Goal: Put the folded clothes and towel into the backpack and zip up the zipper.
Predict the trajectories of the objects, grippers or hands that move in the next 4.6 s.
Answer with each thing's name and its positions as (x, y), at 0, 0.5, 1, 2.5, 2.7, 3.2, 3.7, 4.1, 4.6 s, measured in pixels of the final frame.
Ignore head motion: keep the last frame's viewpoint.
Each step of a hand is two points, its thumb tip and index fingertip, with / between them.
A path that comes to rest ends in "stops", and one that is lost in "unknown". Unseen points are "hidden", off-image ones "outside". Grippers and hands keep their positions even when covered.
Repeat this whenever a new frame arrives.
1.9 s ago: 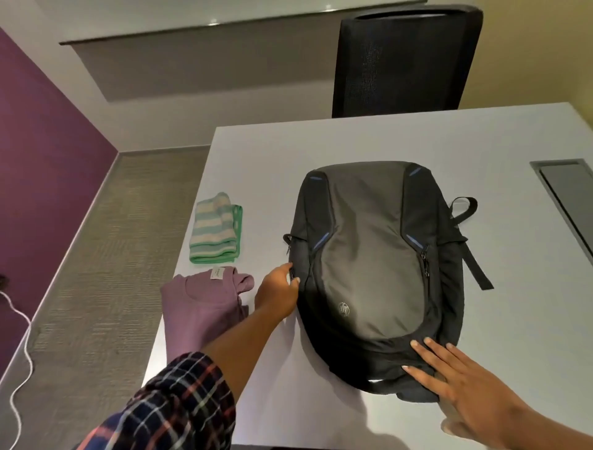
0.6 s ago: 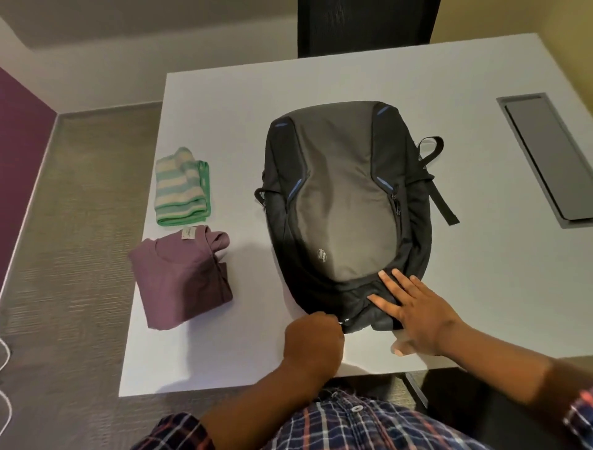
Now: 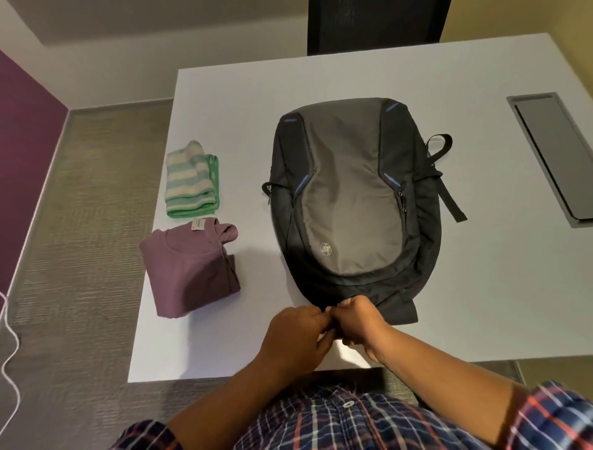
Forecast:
black and grey backpack: (355, 210) (353, 210) (353, 216) (322, 222) (322, 222) (322, 222) (322, 222) (322, 222) (331, 228)
folded purple shirt: (190, 267) (190, 267) (190, 267) (194, 266) (198, 266) (187, 290) (220, 292) (297, 257) (399, 235)
left hand: (336, 325)/(333, 324) (321, 295)/(338, 282) (334, 318)/(342, 288) (176, 267)/(139, 277) (177, 267)/(161, 278) (170, 302)/(181, 275) (189, 302)/(214, 285) (265, 272)/(274, 259) (336, 318)/(327, 311)
right hand: (329, 308)/(334, 319) (340, 299)/(358, 324) (399, 299)/(415, 327) (358, 283)/(351, 275) (276, 299)/(269, 282) (162, 327)/(147, 261) (205, 351)/(165, 285) (301, 289)/(281, 247) (415, 283)/(406, 221)

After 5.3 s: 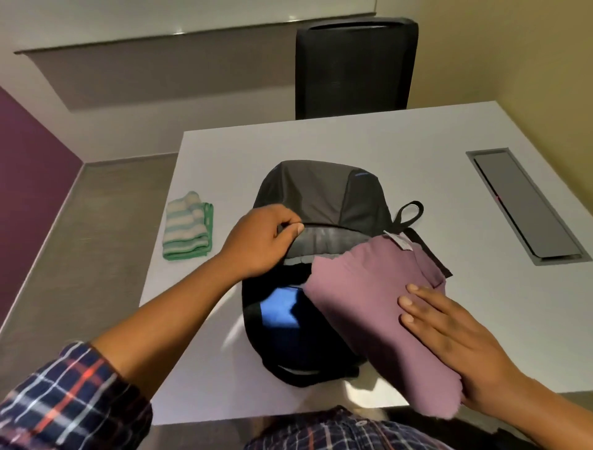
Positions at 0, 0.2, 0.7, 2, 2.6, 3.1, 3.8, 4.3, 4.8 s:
folded purple shirt: (385, 315) (355, 338) (320, 293) hidden hidden hidden hidden hidden hidden
green and white striped towel: (187, 227) (187, 227) (187, 227) (187, 227) (187, 227) (190, 227) (199, 322) (219, 327) (262, 304)
left hand: (300, 226)/(302, 235) (316, 175)/(318, 183) (329, 179)/(333, 189) (312, 311)/(314, 312) (187, 252)/(178, 235) (201, 248)/(201, 229) (206, 327)/(178, 301) (205, 317)/(207, 309) (236, 285)/(268, 284)
right hand: (424, 338)/(401, 306) (395, 352)/(365, 333) (368, 288)/(334, 283) (295, 371)/(285, 354) (293, 287)/(307, 265) (294, 291)/(306, 263) (293, 290)/(308, 264) (242, 308)/(256, 267) (270, 342)/(238, 297)

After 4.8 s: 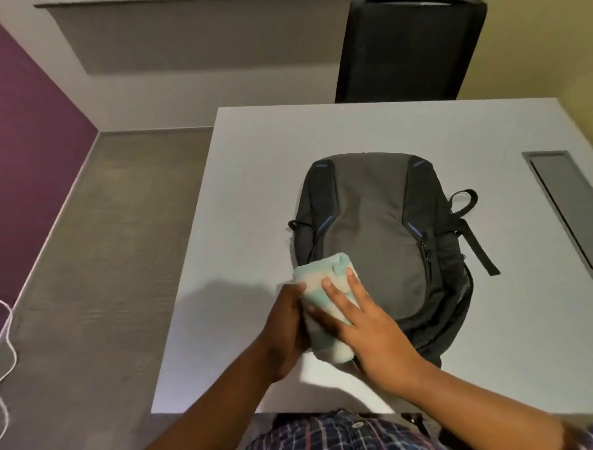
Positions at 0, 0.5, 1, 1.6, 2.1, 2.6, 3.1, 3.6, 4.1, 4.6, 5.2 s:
black and grey backpack: (378, 252) (369, 254) (385, 256) (383, 251) (371, 254) (353, 262) (355, 255) (358, 250) (364, 252) stops
green and white striped towel: (329, 306) (479, 317) (472, 336) (393, 282) hidden hidden hidden hidden hidden hidden hidden
left hand: (305, 286)/(337, 287) (407, 364)/(393, 339) (437, 228)/(403, 242) (457, 196)/(451, 214) (437, 302)/(411, 293) (443, 280)/(437, 262) (442, 277)/(449, 248) (445, 277)/(452, 255) (444, 281)/(452, 257) (431, 382)/(430, 369) (425, 355)/(429, 354)
right hand: (334, 346)/(310, 299) (481, 367)/(473, 303) (493, 375)/(466, 334) (364, 317)/(370, 264) (487, 309)/(483, 289) (455, 266)/(444, 261) (466, 278)/(469, 287) (468, 315)/(468, 325) (427, 370)/(425, 373) (422, 373)/(425, 374) (425, 358)/(405, 327)

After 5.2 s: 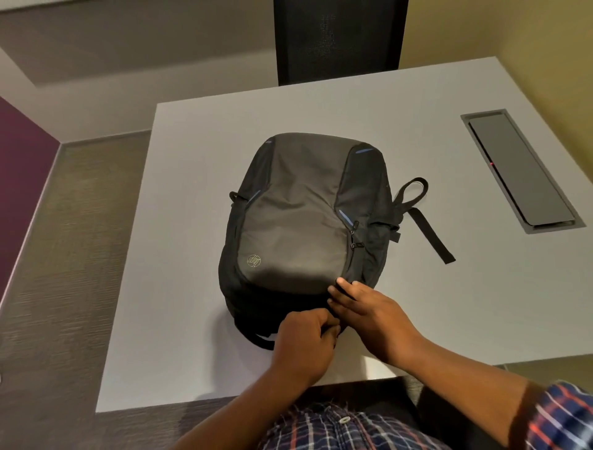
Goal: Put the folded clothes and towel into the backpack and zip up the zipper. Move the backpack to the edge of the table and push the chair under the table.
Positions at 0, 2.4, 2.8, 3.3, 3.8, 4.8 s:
black and grey backpack: (304, 234) hidden (120, 237) (272, 195) outside outside

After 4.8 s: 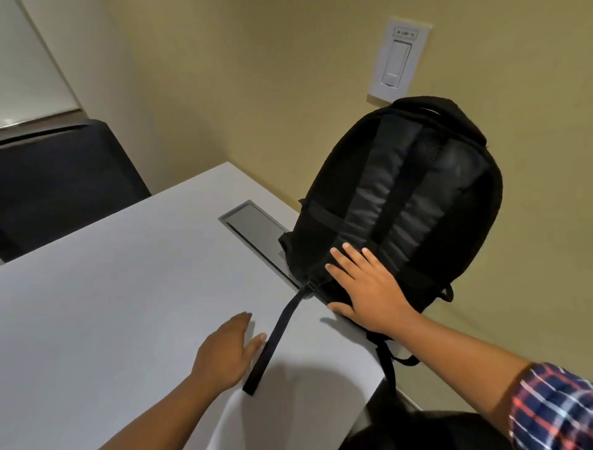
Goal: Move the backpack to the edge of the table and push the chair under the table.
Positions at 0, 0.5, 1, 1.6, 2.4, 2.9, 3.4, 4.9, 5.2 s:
black and grey backpack: (398, 209) (402, 197) (384, 200) (381, 219) stops
left hand: (265, 329)/(251, 307) (229, 403)/(217, 372) (235, 396)/(216, 373) (199, 425)/(179, 394) outside outside unknown
right hand: (326, 304)/(328, 263) (341, 303)/(327, 271) (336, 296)/(325, 262) (299, 338)/(303, 306) outside/(219, 412) outside unknown

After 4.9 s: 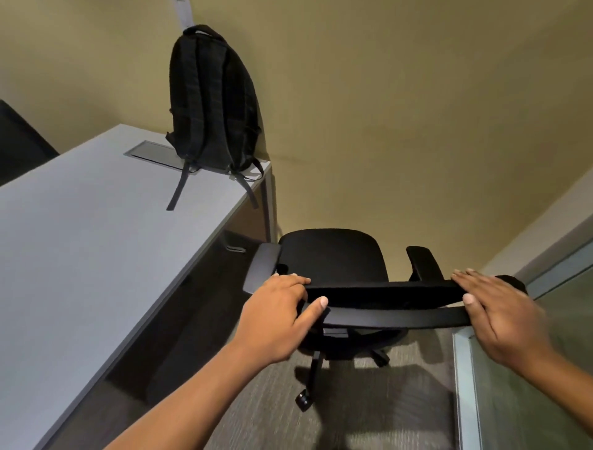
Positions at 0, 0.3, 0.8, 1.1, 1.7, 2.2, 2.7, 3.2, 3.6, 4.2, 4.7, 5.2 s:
black office chair: (361, 302) (326, 321) (252, 368) (215, 378) (209, 354) (220, 319) (213, 307) (224, 274) (211, 260) (161, 275) (163, 277) (170, 278)
left hand: (327, 296)/(309, 308) (284, 315)/(268, 332) (180, 386)/(192, 370) (133, 410)/(149, 376) (93, 418)/(108, 383) (148, 371)/(141, 354) (162, 355)/(150, 340) (170, 319)/(156, 314) (154, 300)/(143, 300) (73, 323)/(68, 319) (78, 316)/(75, 319) (88, 311)/(81, 315)
right hand: (465, 288)/(455, 277) (439, 312)/(428, 293) (382, 351)/(371, 325) (334, 348)/(328, 323) (286, 310)/(275, 291) (273, 262)/(259, 255) (268, 246)/(252, 239) (254, 219)/(235, 216) (235, 209)/(219, 209) (191, 218)/(178, 218) stops

